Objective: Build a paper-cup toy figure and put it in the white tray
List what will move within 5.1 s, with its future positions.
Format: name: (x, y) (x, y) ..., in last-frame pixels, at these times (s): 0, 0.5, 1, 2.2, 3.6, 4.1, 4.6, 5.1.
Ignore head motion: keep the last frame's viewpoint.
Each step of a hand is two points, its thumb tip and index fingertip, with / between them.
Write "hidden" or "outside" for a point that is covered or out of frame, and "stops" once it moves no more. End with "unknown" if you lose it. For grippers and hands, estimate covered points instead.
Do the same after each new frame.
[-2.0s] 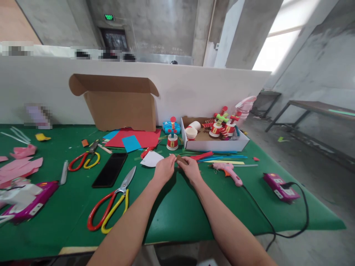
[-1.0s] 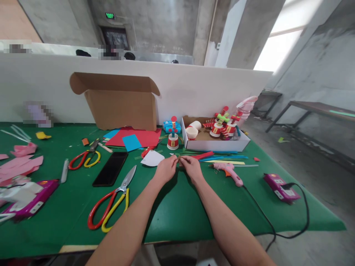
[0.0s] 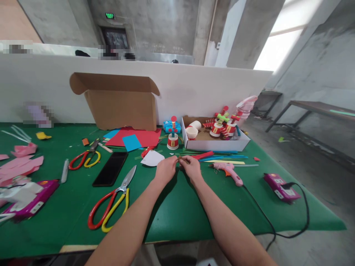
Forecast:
small brown and white cardboard piece: (179, 157) (178, 157) (180, 158) (180, 164) (178, 166) (179, 165) (173, 158) (174, 157)
left hand: (176, 160)/(177, 164) (174, 159)/(175, 163) (175, 163)/(177, 164) (179, 158)/(176, 159) (179, 160)/(177, 159) (178, 161)/(177, 159) (169, 151)/(168, 150) (173, 153)/(170, 150)

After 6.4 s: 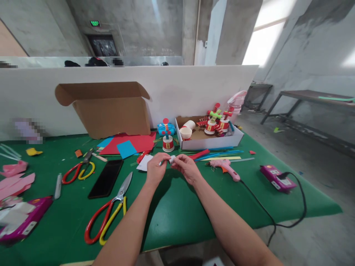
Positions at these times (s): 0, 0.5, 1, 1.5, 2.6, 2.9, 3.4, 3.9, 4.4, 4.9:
small brown and white cardboard piece: (172, 159) (173, 161) (172, 166) (176, 163) (170, 158) (170, 159) (172, 158) (178, 155) (173, 155) (169, 154)
left hand: (166, 158)/(172, 160) (167, 158)/(170, 155) (173, 166)/(173, 163) (175, 163)/(175, 163) (170, 158)/(167, 159) (169, 158)/(167, 158) (168, 155)/(169, 155) (176, 155)/(175, 151) (176, 159)/(176, 156) (171, 155)/(172, 155)
right hand: (175, 158)/(176, 161) (174, 160)/(175, 160) (173, 164)/(173, 164) (174, 158)/(179, 161) (171, 159)/(170, 162) (170, 161)/(169, 162) (174, 157)/(173, 160) (182, 152)/(180, 156) (174, 157)/(175, 160) (213, 160)/(215, 159)

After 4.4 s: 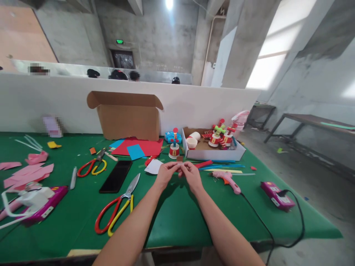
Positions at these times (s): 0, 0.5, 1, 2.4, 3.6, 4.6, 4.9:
pink hot glue gun: (227, 178) (227, 178) (226, 177) (194, 170) stops
right hand: (181, 163)/(181, 166) (216, 170)/(218, 170) (231, 183)/(234, 186) (192, 178)/(190, 173) (191, 179)/(190, 172) (196, 179)/(194, 171) (194, 179)/(192, 174)

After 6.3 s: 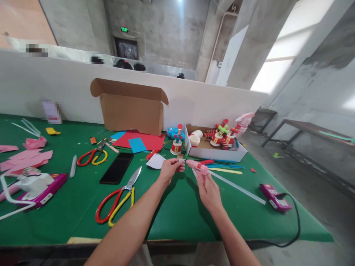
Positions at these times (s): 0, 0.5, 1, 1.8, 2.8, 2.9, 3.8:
pink hot glue gun: (200, 168) (200, 168) (222, 172) (231, 179) stops
left hand: (185, 160)/(183, 163) (186, 160)/(184, 162) (181, 158)/(181, 162) (181, 156)/(180, 159) (180, 159)/(178, 157) (179, 159)/(179, 157) (179, 161)/(186, 161)
right hand: (198, 177)/(196, 169) (198, 177)/(196, 169) (217, 176)/(215, 177) (192, 154)/(190, 156) (182, 162)/(181, 164) stops

